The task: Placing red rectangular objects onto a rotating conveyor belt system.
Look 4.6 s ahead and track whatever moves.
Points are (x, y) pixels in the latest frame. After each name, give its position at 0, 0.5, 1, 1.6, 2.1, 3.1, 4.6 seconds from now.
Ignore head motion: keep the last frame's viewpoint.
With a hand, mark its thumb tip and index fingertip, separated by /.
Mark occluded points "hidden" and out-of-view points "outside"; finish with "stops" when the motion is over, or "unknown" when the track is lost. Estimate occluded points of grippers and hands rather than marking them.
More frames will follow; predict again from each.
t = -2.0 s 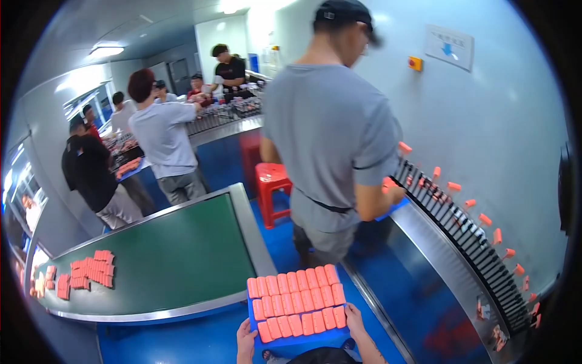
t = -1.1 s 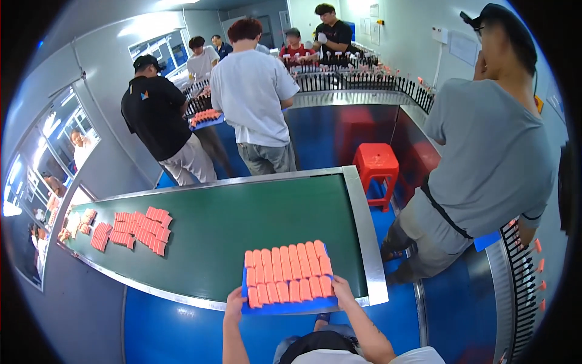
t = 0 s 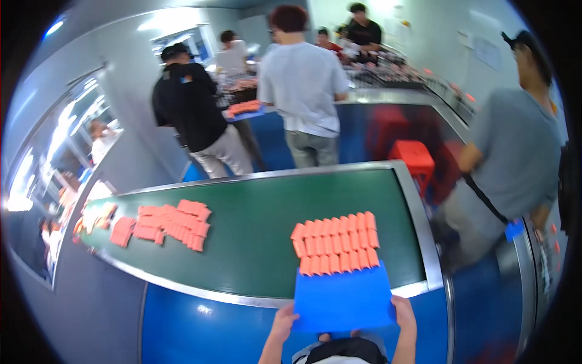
blue plastic tray: (344, 297) (340, 305) (453, 301) (506, 327) (511, 326) (421, 313) (421, 313)
left hand: (299, 316)/(298, 302) (287, 323)/(289, 312) (405, 312)/(406, 299) (495, 308)/(497, 305) (498, 312)/(500, 308) unknown
right hand: (391, 297)/(386, 295) (381, 302)/(376, 304) (468, 327)/(467, 324) (495, 352)/(498, 356) (511, 335)/(516, 335) unknown

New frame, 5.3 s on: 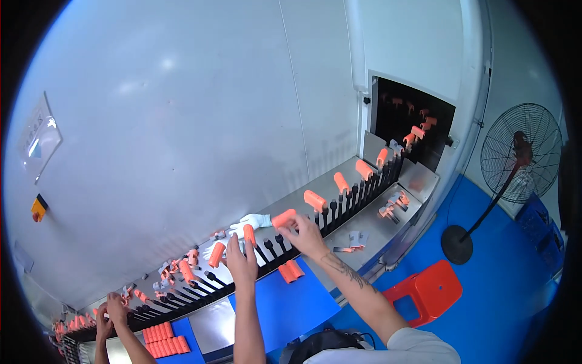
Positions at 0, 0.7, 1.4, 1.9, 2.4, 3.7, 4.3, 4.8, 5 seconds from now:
red plastic shell: (284, 218) (297, 217) (344, 252) (328, 252) stops
red plastic shell: (249, 235) (234, 274) (335, 258) (322, 256) stops
red plastic shell: hidden hidden (385, 154) (385, 154) (376, 157) (434, 182) (446, 161) (471, 122) (471, 122)
red plastic shell: hidden hidden hidden (404, 143) (403, 140) (442, 168) (451, 152) (471, 122) (471, 122)
left hand: (253, 244)/(245, 239) (251, 267)/(246, 261) (350, 262)/(341, 255) (367, 242)/(356, 233) (379, 164)/(370, 159) (434, 196)/(424, 190) (446, 175)/(438, 171) (447, 131)/(442, 127) (439, 115)/(435, 117)
right hand: (285, 231)/(291, 221) (310, 217)/(307, 218) (361, 255)/(356, 248) (388, 238)/(386, 231) (405, 142)/(406, 138) (442, 186)/(438, 175) (447, 173)/(443, 163) (446, 119)/(444, 119) (442, 110)/(440, 111)

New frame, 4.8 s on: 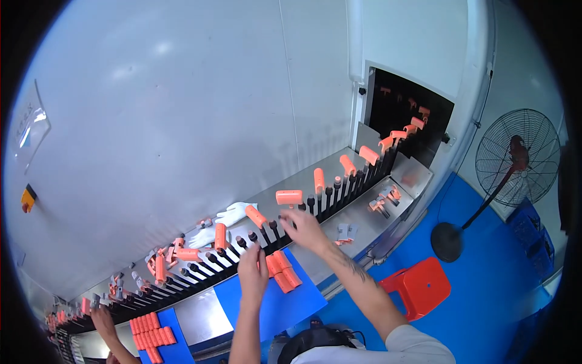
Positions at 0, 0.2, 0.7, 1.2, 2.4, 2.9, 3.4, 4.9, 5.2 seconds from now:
red plastic shell: (289, 197) (287, 196) (296, 186) (339, 263) (390, 203) stops
red plastic shell: (256, 216) (259, 212) (264, 216) (333, 267) (459, 126) stops
red plastic shell: hidden hidden hidden (359, 161) (363, 150) (385, 196) (388, 189) (441, 133) (441, 133)
red plastic shell: hidden hidden hidden (331, 173) (336, 166) (369, 228) (372, 202) hidden (354, 215)
left hand: (265, 255)/(257, 245) (262, 217)/(253, 218) (257, 233)/(251, 226) (335, 274)/(319, 271) (355, 161)/(350, 165) (384, 219)/(379, 212) (391, 198)/(383, 194) (433, 119)/(428, 114) (423, 117)/(421, 119)
right hand: (286, 221)/(286, 217) (287, 197)/(293, 193) (297, 198)/(298, 195) (349, 273)/(343, 266) (372, 150)/(372, 150) (394, 195)/(388, 187) (398, 196)/(393, 191) (434, 116)/(430, 108) (430, 111)/(429, 110)

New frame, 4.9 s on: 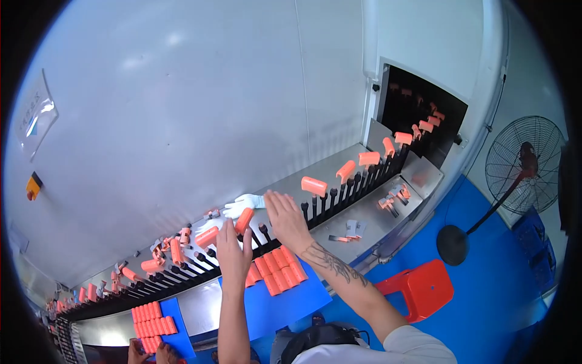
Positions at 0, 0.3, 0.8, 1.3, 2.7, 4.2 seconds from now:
red plastic shell: hidden (267, 203) (289, 184) (316, 250) (368, 202) (368, 202)
red plastic shell: (244, 220) (240, 216) (209, 233) (303, 260) (436, 145) (436, 145)
red plastic shell: hidden hidden hidden (359, 162) (367, 148) (421, 174)
red plastic shell: hidden hidden hidden (332, 176) (346, 164) (411, 185)
left hand: (248, 237)/(236, 228) (241, 225)/(233, 229) (228, 238)/(227, 237) (301, 266)/(300, 252) (361, 161)/(355, 164) (423, 184)/(414, 179)
right hand: (271, 221)/(266, 204) (264, 211)/(271, 204) (290, 198)/(290, 195) (321, 266)/(318, 258) (381, 151)/(380, 147) (430, 179)/(427, 173)

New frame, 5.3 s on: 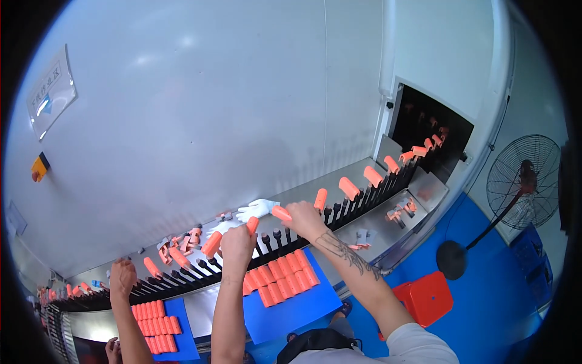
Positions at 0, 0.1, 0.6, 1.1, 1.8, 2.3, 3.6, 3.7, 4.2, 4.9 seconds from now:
red plastic shell: (282, 214) (275, 214) (303, 297) (321, 279) stops
red plastic shell: (252, 225) (246, 226) (282, 317) (308, 286) (270, 304) stops
red plastic shell: hidden hidden hidden (363, 178) (363, 178) (385, 162) (442, 205) (375, 270) stops
red plastic shell: hidden hidden hidden (333, 192) (333, 192) (358, 173) (433, 214) (438, 208) (369, 273) (369, 273)
red plastic shell: hidden hidden hidden hidden hidden hidden (446, 129) (446, 129) (439, 133) (456, 178)
red plastic shell: hidden hidden hidden hidden hidden hidden (439, 135) (439, 135) (433, 137) (454, 184)
left hand: (255, 236)/(245, 236) (251, 235)/(243, 236) (282, 323)/(280, 311) (317, 296)/(307, 287) (381, 220)/(379, 213) (379, 165)/(373, 170) (448, 205)/(441, 206) (449, 194)/(442, 194) (441, 137)/(436, 138) (464, 174)/(458, 171)
right hand: (282, 222)/(288, 214) (281, 220)/(287, 214) (309, 302)/(307, 291) (333, 291)/(327, 284) (405, 175)/(405, 168) (396, 162)/(397, 158) (450, 197)/(448, 195) (452, 178)/(450, 176) (444, 133)/(444, 133) (468, 164)/(464, 160)

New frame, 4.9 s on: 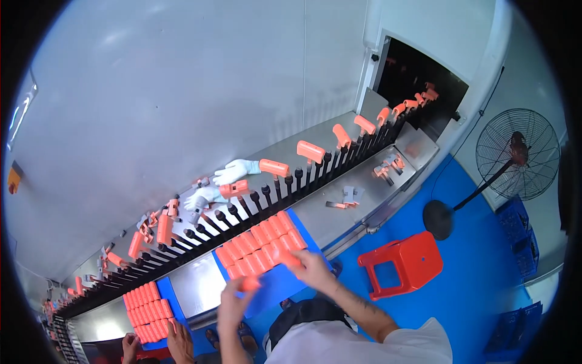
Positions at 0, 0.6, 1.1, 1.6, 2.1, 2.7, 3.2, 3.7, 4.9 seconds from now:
red plastic shell: (289, 259) (316, 269) (331, 248) (399, 198) stops
red plastic shell: (249, 285) (303, 273) (325, 251) (403, 193) stops
red plastic shell: hidden (349, 131) (349, 131) (339, 133) (333, 130) (393, 209) (417, 178) (447, 150) (447, 150)
red plastic shell: hidden (319, 145) (319, 145) (309, 148) (312, 146) (377, 224) (401, 195) (446, 152) (446, 152)
red plastic shell: hidden hidden hidden hidden hidden (387, 114) (387, 114) (373, 118) (412, 201)
red plastic shell: hidden hidden hidden hidden hidden (359, 126) (359, 126) (345, 132) (389, 220)
left hand: (249, 288)/(240, 278) (316, 282)/(309, 270) (346, 250)/(336, 241) (363, 125)/(350, 129) (366, 130)/(362, 128) (406, 206)/(393, 206) (417, 195)/(405, 191) (422, 104)/(416, 99) (448, 162)/(443, 167)
right hand: (289, 263)/(288, 249) (332, 278)/(328, 268) (364, 244)/(360, 239) (376, 120)/(378, 115) (377, 118)/(375, 119) (415, 204)/(411, 197) (427, 188)/(422, 183) (428, 98)/(429, 91) (460, 156)/(455, 149)

